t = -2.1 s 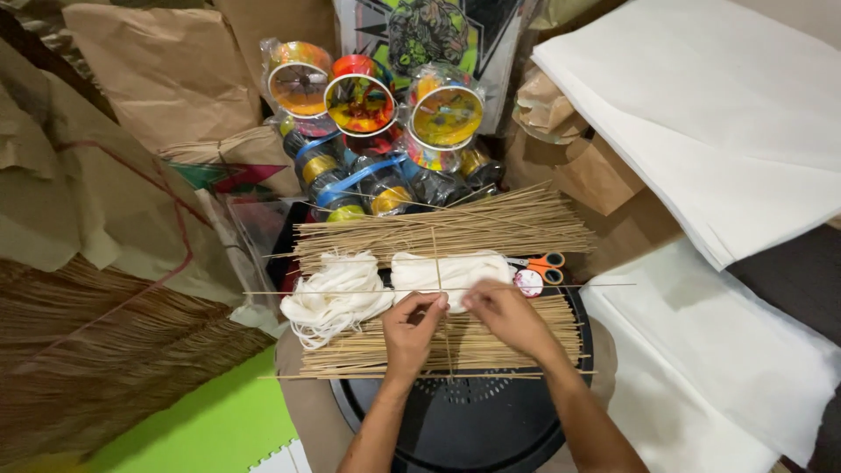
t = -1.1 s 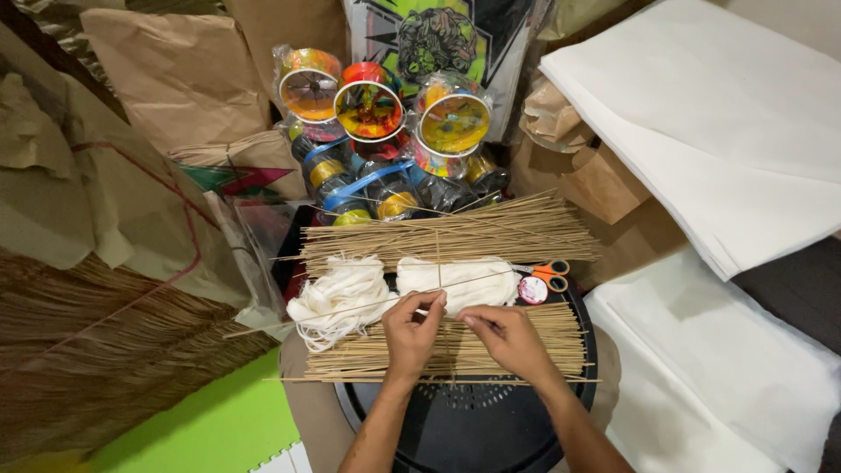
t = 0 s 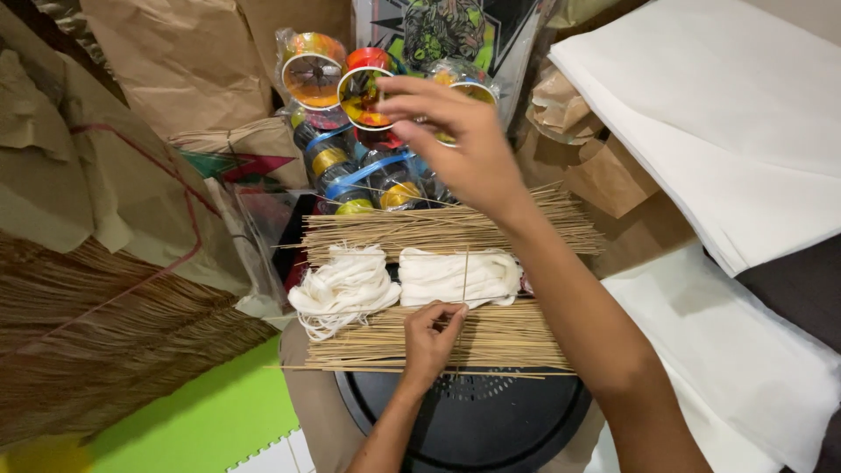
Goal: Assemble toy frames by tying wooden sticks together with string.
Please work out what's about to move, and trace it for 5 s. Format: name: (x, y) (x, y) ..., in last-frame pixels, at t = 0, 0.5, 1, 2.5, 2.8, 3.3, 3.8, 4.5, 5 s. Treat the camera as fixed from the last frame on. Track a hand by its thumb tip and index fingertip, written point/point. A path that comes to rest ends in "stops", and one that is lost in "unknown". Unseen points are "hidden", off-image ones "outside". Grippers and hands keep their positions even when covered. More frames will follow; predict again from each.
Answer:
thin white tying string: hidden hidden hidden (471, 296) (475, 233) (463, 235) (460, 260) (457, 296) (472, 322)
right hand: (398, 132)/(381, 113) (450, 305)/(448, 310) (463, 296)/(463, 273) (486, 288)/(477, 294) (479, 154)/(465, 158) (455, 181)/(459, 167) (494, 354)/(490, 368) (456, 287)/(450, 288) (487, 343)/(479, 342)

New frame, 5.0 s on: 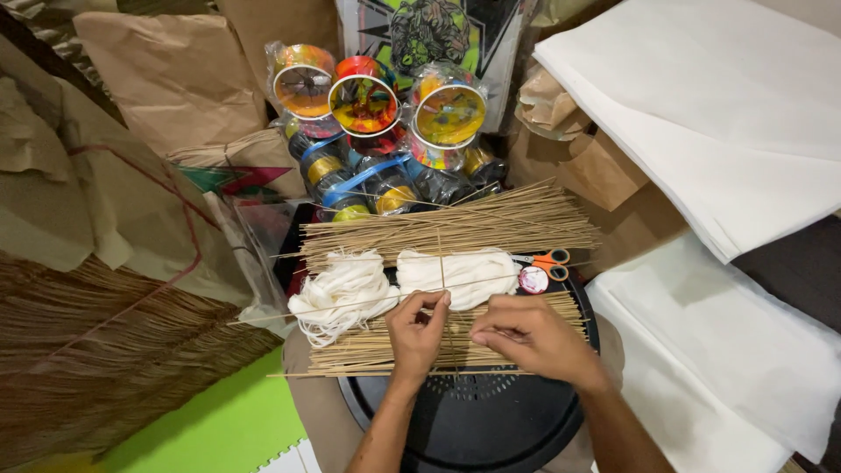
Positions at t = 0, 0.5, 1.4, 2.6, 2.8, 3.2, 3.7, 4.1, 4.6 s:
crossed wooden stick frame: (444, 292) (458, 306) (452, 304) (438, 298) (435, 296) (440, 296) (446, 298) (436, 293) (437, 300)
thin white tying string: (459, 315) (457, 306) (455, 287) (443, 300) (445, 312) (471, 336) (489, 226) (448, 249) (444, 284)
left hand: (447, 297)/(449, 297) (458, 310)/(460, 315) (455, 310)/(457, 318) (440, 303)/(444, 303) (438, 300)/(440, 299) (443, 301)/(447, 305) (448, 303)/(451, 308) (439, 299)/(440, 298) (444, 317)/(430, 330)
right hand: (472, 335)/(464, 334) (403, 173)/(407, 180) (453, 284)/(449, 284) (444, 295)/(439, 301) (452, 320)/(441, 318) (510, 359)/(500, 361) (498, 150)/(480, 159) (468, 211)/(456, 209) (452, 263)/(442, 262)

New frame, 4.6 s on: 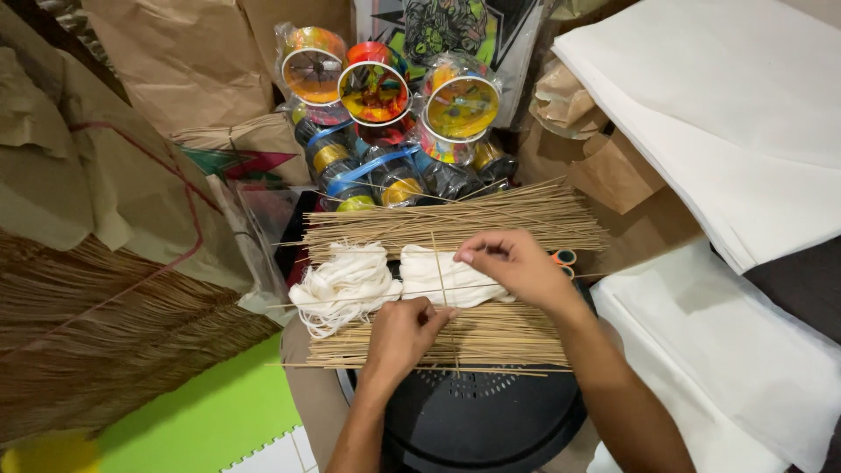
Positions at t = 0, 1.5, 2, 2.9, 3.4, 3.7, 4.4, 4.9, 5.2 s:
thin white tying string: (452, 279) hidden (489, 302) (460, 288) (445, 302) (438, 298) (431, 292) (460, 304) (480, 312)
left hand: (450, 312)/(435, 324) (380, 266)/(366, 226) (472, 294)/(480, 307) (373, 272)/(390, 283) (422, 283)/(434, 296) (364, 269)/(380, 278) (277, 269)/(293, 270) (365, 268)/(375, 274) (424, 297)/(427, 241)
right hand: (463, 257)/(453, 257) (531, 285)/(523, 280) (511, 301)/(503, 301) (541, 295)/(533, 292) (457, 309)/(456, 305) (472, 326)/(472, 325) (527, 315)/(523, 312) (545, 307)/(538, 302) (538, 310)/(529, 304)

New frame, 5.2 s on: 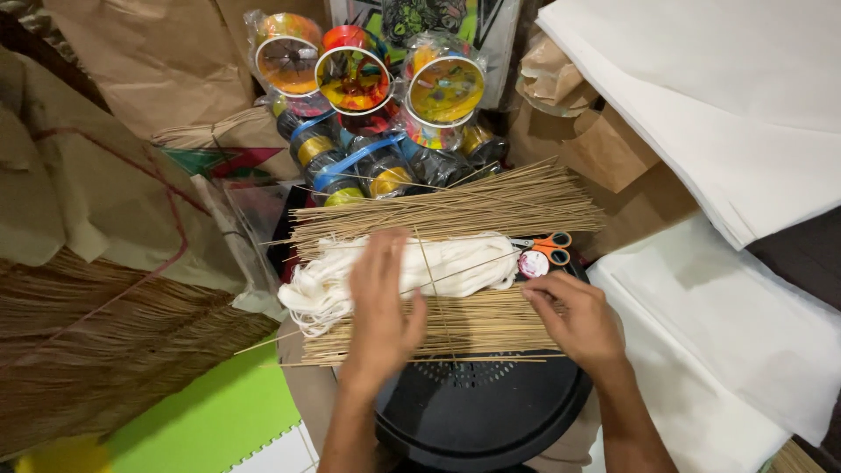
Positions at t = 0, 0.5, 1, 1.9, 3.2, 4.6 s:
thin white tying string: (472, 302) (509, 316) (488, 274) (486, 289) hidden (445, 298)
left hand: (413, 291)/(413, 234) (499, 320)/(504, 331) (458, 279)/(477, 270) (440, 283)/(460, 288) (516, 349)/(512, 312) (447, 313)/(443, 308)
right hand: (531, 296)/(521, 291) (526, 305)/(519, 301) (521, 310)/(521, 308) (532, 291)/(525, 281) (561, 294)/(547, 301) (445, 299)/(439, 291)

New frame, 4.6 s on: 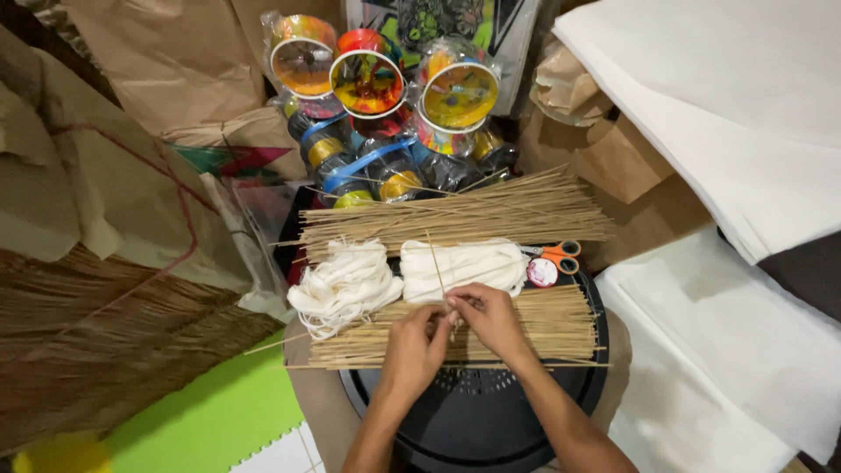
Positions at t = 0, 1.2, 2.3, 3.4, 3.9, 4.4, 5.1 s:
thin white tying string: (449, 304) (457, 294) hidden (456, 288) (453, 284) (444, 284) (464, 307)
left hand: (452, 318)/(447, 313) (453, 293)/(458, 292) (457, 297)/(462, 299) (455, 302)/(460, 299) (454, 301)/(458, 298) (449, 296)/(453, 293) (443, 288)/(446, 287)
right hand: (449, 304)/(443, 296) (467, 299)/(457, 298) (354, 64)/(355, 67) (458, 293)/(462, 287) (452, 294)/(444, 271) (446, 287)/(438, 283) (485, 323)/(478, 334)

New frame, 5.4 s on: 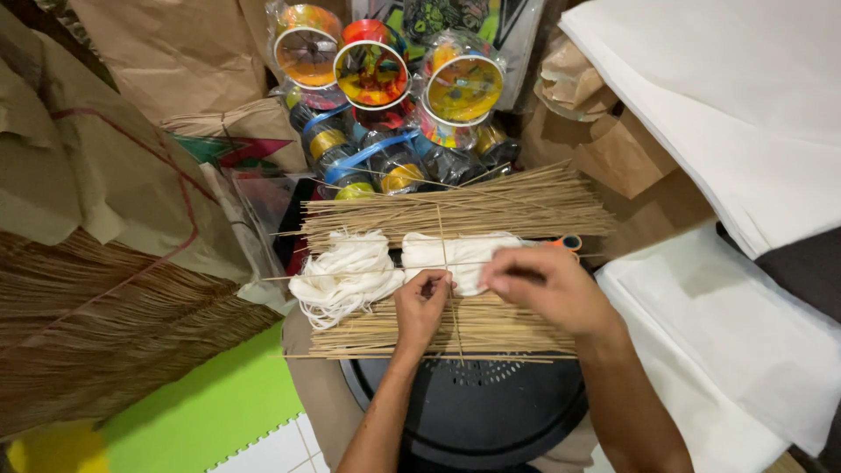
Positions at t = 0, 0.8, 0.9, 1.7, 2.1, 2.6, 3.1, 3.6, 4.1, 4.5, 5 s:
thin white tying string: (467, 279) hidden hidden (460, 288) (449, 265) (442, 268) (455, 277) (432, 199) (444, 237) (452, 262) (461, 289)

